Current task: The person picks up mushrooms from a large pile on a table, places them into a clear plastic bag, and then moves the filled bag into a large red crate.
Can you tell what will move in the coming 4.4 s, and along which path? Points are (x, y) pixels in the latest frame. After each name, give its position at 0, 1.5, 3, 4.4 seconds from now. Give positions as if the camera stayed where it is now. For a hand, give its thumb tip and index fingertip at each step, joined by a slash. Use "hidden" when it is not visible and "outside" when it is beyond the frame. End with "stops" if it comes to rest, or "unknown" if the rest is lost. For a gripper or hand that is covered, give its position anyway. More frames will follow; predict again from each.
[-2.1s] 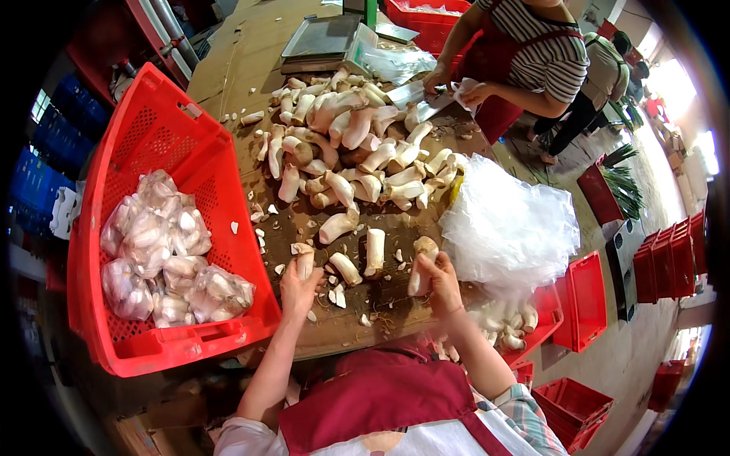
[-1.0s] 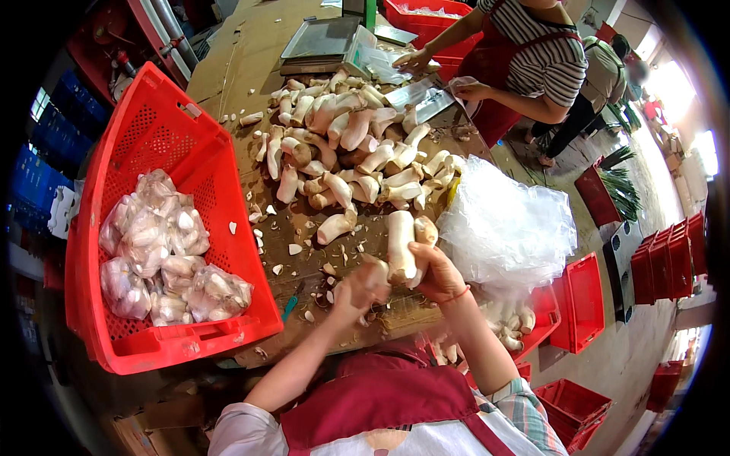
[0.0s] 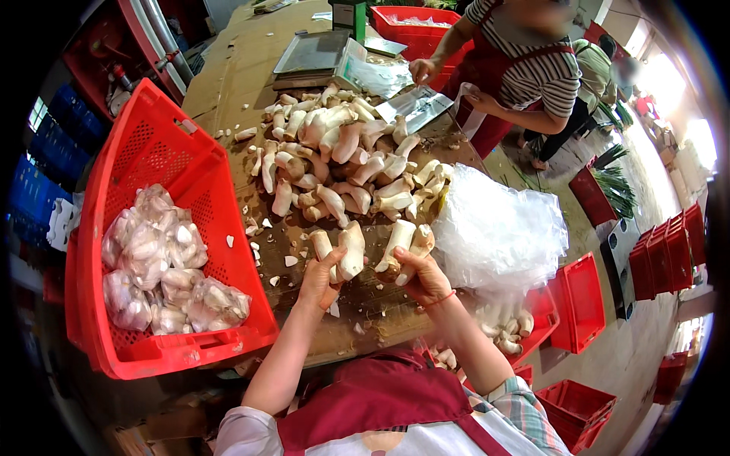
brown-capped king oyster mushroom: (416, 251) (399, 142) hidden hidden
thick straight white mushroom: (396, 247) (381, 142) hidden hidden
left hand: (342, 248)/(349, 244) (326, 177)/(318, 165) (316, 172)/(318, 157) (133, 247)/(128, 239)
right hand: (397, 251)/(394, 240) (379, 150)/(391, 134) (341, 173)/(332, 167) (465, 343)/(464, 340)

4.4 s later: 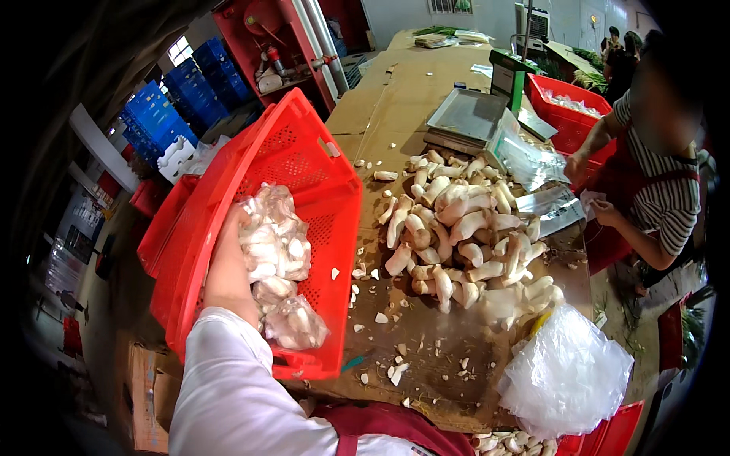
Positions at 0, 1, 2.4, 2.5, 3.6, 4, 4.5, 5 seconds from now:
clear plastic bag of mushrooms: hidden (436, 354) (439, 351) (437, 354) (436, 353) (436, 357) (440, 357) (432, 374)
small teal-handled knife: (352, 364) hidden (416, 360) (414, 364) (439, 384) hidden hidden hidden
left hand: (244, 225)/(242, 216) (365, 354)/(363, 353) (404, 370)/(405, 374) (406, 370)/(407, 375) (429, 388)/(427, 388) (370, 364)/(369, 355) (430, 366)/(431, 357) (419, 364)/(419, 358)
right hand: (485, 451)/(487, 448) (454, 367)/(473, 355) (463, 377)/(461, 373) (460, 380)/(460, 373) (445, 387)/(453, 375) (449, 387)/(454, 381) (470, 380)/(474, 369) (443, 375)/(450, 378)

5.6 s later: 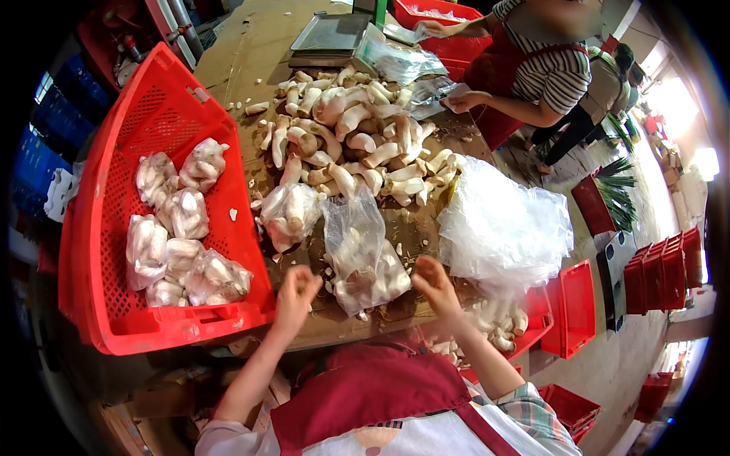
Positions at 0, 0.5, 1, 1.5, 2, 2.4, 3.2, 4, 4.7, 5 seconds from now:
clear plastic bag of mushrooms: (363, 256) (364, 241) (371, 232) (372, 230) (371, 200) (427, 128) (496, 222) hidden hidden hidden
pair of slim mushrooms: hidden hidden hidden hidden hidden hidden hidden (320, 241) (324, 243) (405, 283)
stubby white mushroom: hidden hidden hidden hidden hidden hidden (365, 262) (362, 261) (395, 255) (458, 222)
left hand: (323, 282)/(313, 275) (338, 265)/(331, 275) (327, 214)/(325, 227) (341, 211)/(324, 226) (339, 137)/(334, 155) (311, 222)/(308, 223) (351, 238)/(339, 223) (321, 257)/(310, 248) (334, 242)/(330, 239) (407, 290)/(400, 280)
right hand: (414, 279)/(420, 259) (407, 259)/(408, 263) (418, 210)/(416, 221) (416, 197)/(416, 208) (385, 155)/(399, 121) (515, 94)/(514, 94) (497, 230)/(500, 204) (368, 271)/(377, 261) (402, 255)/(386, 257) (473, 222)/(452, 215)

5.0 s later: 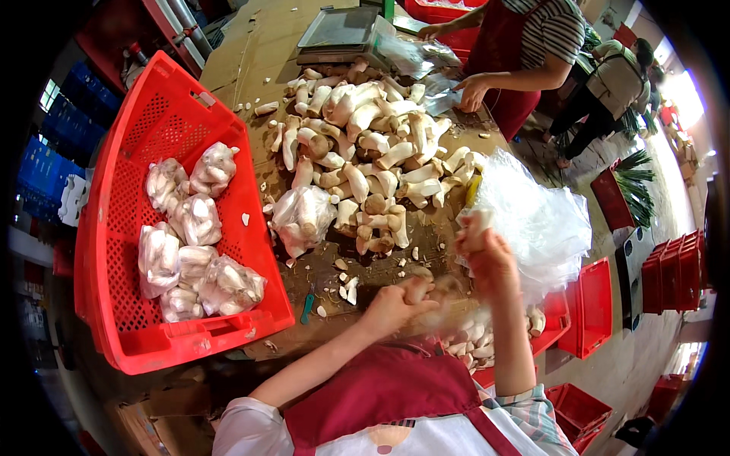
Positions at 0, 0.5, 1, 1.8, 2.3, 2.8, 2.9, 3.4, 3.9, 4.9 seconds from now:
small teal-handled knife: (307, 308) (307, 308) (307, 308) (307, 308) (307, 308) hidden hidden hidden (341, 280) hidden
stubby white mushroom: (473, 228) (429, 258) (379, 244) (430, 254) (465, 270) (391, 175) hidden hidden hidden hidden
pair of small white mushrooms: hidden (354, 236) (337, 246) (443, 270) (478, 290) (409, 178) hidden hidden hidden hidden
slender brown-capped mushroom: hidden hidden hidden (388, 233) (400, 231) (353, 277) (348, 277) (383, 278) (379, 287) (380, 145)
left hand: (421, 297)/(413, 285) (366, 241)/(356, 235) (343, 248)/(343, 244) (394, 246)/(389, 252) (406, 259)/(402, 250) (360, 269)/(363, 266) (351, 270)/(357, 264) (318, 298)/(311, 291) (343, 283)/(338, 275) (322, 287)/(320, 283)
right hand: (489, 229)/(466, 220) (407, 263)/(411, 262) (372, 248)/(374, 234) (458, 264)/(435, 247) (497, 287)/(478, 274) (437, 171)/(406, 171) (424, 170)/(407, 171) (395, 271)/(376, 275) (382, 282)/(378, 285) (386, 143)/(381, 144)

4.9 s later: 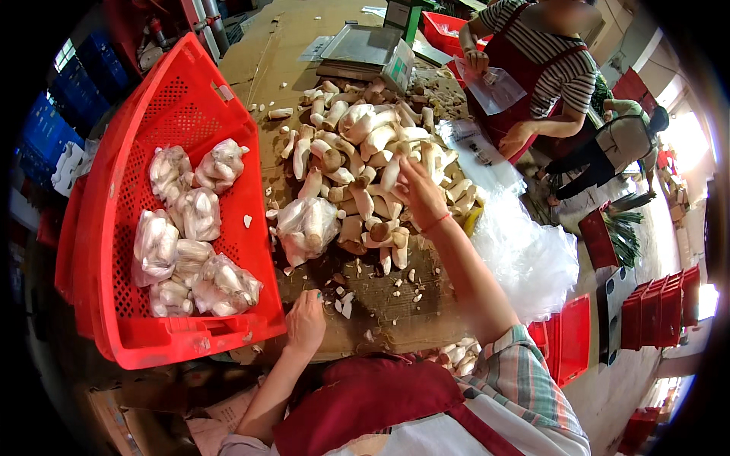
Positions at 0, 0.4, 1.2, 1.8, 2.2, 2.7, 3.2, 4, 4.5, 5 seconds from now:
small teal-handled knife: hidden hidden hidden (303, 297) (303, 297) (303, 297) hidden hidden (347, 279) hidden
long king oyster mushroom: hidden hidden (367, 217) (343, 160) (358, 132) (340, 125) (349, 161) hidden hidden hidden
long king oyster mushroom: hidden hidden (387, 247) (408, 198) (419, 148) (415, 149) (434, 160) (439, 254) (389, 282) (387, 291)
left hand: (318, 298)/(316, 295) (335, 283)/(333, 263) (370, 225)/(356, 209) (335, 162)/(338, 152) (361, 143)/(350, 128) (347, 133)/(334, 131) (350, 166)/(347, 168) (317, 294)/(309, 286) (349, 283)/(339, 273) (356, 290)/(357, 270)
right hand: (400, 167)/(393, 167) (387, 261)/(407, 226) (398, 259)/(407, 236) (426, 210)/(419, 193) (406, 157)/(420, 140) (424, 145)/(414, 139) (447, 158)/(426, 149) (444, 256)/(432, 243) (389, 288)/(388, 277) (392, 286)/(383, 287)

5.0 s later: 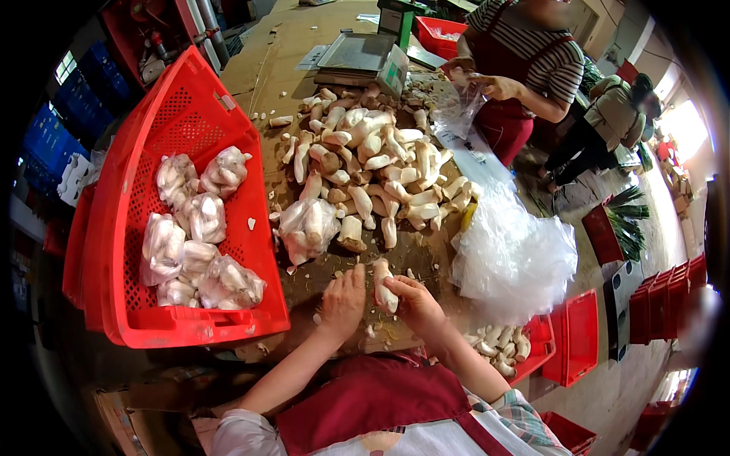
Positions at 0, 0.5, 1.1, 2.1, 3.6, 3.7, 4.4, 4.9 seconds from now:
clear plastic bag of mushrooms: (308, 229) (308, 229) (308, 229) (303, 226) (397, 274) stops
small teal-handled knife: hidden hidden (344, 288) (344, 288) (344, 288) (344, 288) (346, 297) (412, 293)
long king oyster mushroom: (384, 285) (417, 171) hidden hidden hidden hidden hidden hidden
left hand: (356, 286)/(356, 267) (348, 255)/(346, 242) (367, 244)/(355, 222) (323, 223)/(320, 215) (344, 292)/(347, 283) (343, 292)/(348, 283) (331, 297)/(330, 288) (391, 302)/(384, 301)
right hand: (389, 280)/(381, 282) (419, 189)/(416, 187) (412, 158)/(423, 145) (393, 195)/(397, 175) (429, 281)/(423, 286) (429, 281)/(423, 286) (422, 287)/(416, 290) (413, 288)/(410, 291)

